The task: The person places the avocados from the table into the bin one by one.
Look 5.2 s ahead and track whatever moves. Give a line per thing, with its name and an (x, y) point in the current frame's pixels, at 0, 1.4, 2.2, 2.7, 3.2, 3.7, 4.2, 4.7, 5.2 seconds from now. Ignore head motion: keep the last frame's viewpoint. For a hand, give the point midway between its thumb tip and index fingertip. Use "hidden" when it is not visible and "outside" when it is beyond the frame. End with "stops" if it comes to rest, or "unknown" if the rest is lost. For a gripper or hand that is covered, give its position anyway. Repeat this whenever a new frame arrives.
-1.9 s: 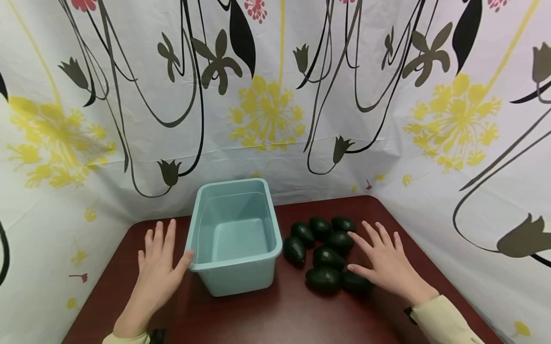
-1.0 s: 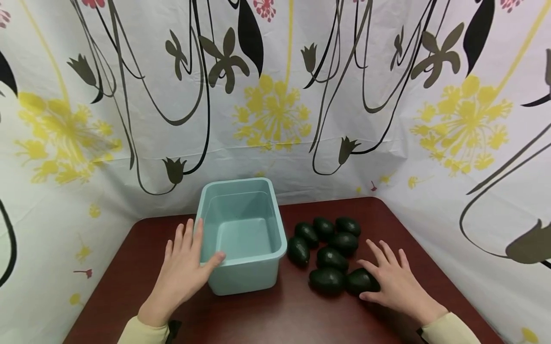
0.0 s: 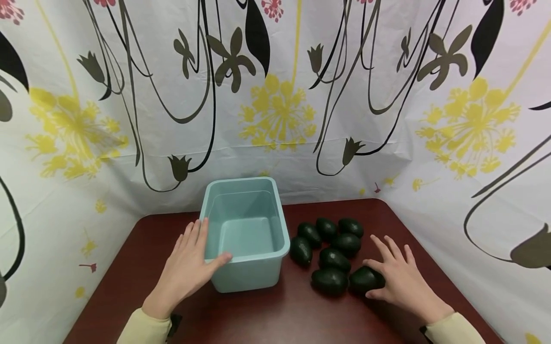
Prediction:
dark green avocado: (366, 281) (350, 244) (324, 219) (303, 202) (277, 200) (262, 201) (252, 206) stops
right hand: (370, 281) (353, 246) (328, 219) (308, 204) (284, 201) (269, 202) (260, 208) stops

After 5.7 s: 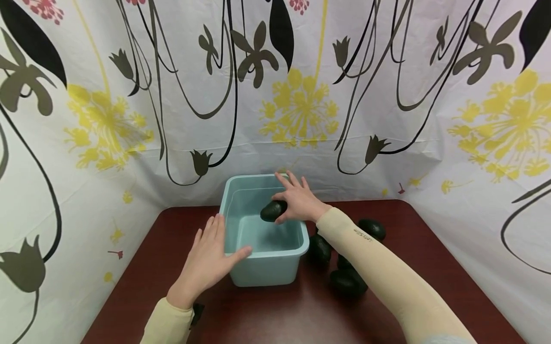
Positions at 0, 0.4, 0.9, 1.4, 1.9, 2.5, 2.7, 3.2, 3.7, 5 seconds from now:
dark green avocado: (273, 211) (275, 213) (264, 224) (253, 235) stops

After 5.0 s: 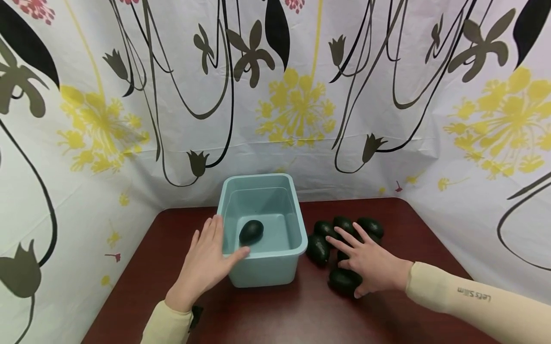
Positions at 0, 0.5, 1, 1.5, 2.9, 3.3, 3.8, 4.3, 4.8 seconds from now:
dark green avocado: (345, 282) (346, 283) (346, 286) (346, 281) (349, 253) (349, 242) (345, 224) (332, 204) (313, 189)
right hand: (351, 282) (352, 285) (352, 286) (352, 283) (354, 253) (355, 243) (352, 223) (338, 205) (318, 190)

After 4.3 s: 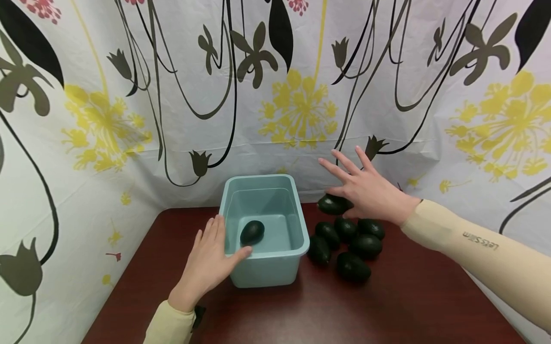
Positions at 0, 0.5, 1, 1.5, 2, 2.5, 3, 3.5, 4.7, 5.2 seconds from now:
dark green avocado: (334, 204) (316, 190) (296, 181) (279, 176) (266, 183) (250, 194) (249, 197) (247, 198) (261, 214) (261, 214)
right hand: (341, 206) (320, 191) (298, 183) (279, 179) (265, 184) (254, 195) (255, 198) (254, 199) (253, 203) (266, 198)

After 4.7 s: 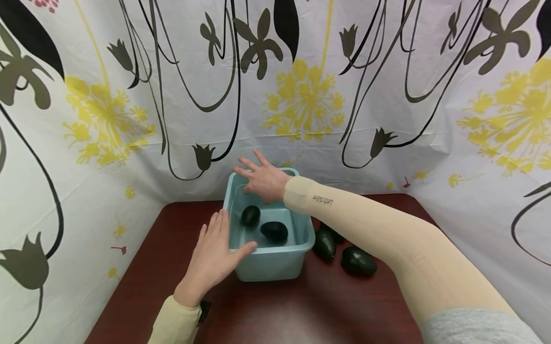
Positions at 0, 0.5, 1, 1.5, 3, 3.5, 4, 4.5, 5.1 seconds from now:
right hand: (258, 198) (271, 193) (287, 192) (297, 194) (349, 214) (356, 236) (360, 251) (360, 258) (360, 261)

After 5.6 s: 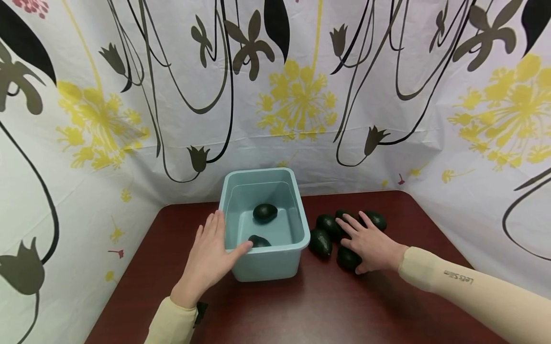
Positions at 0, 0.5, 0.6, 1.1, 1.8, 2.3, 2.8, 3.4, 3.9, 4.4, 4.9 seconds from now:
dark green avocado: (350, 258) (352, 259) (352, 259) (354, 256) (355, 246) (354, 234) (349, 221) (342, 203) (330, 193) (318, 184) (302, 177)
right hand: (354, 259) (357, 260) (357, 259) (360, 256) (360, 249) (358, 237) (354, 224) (345, 206) unknown

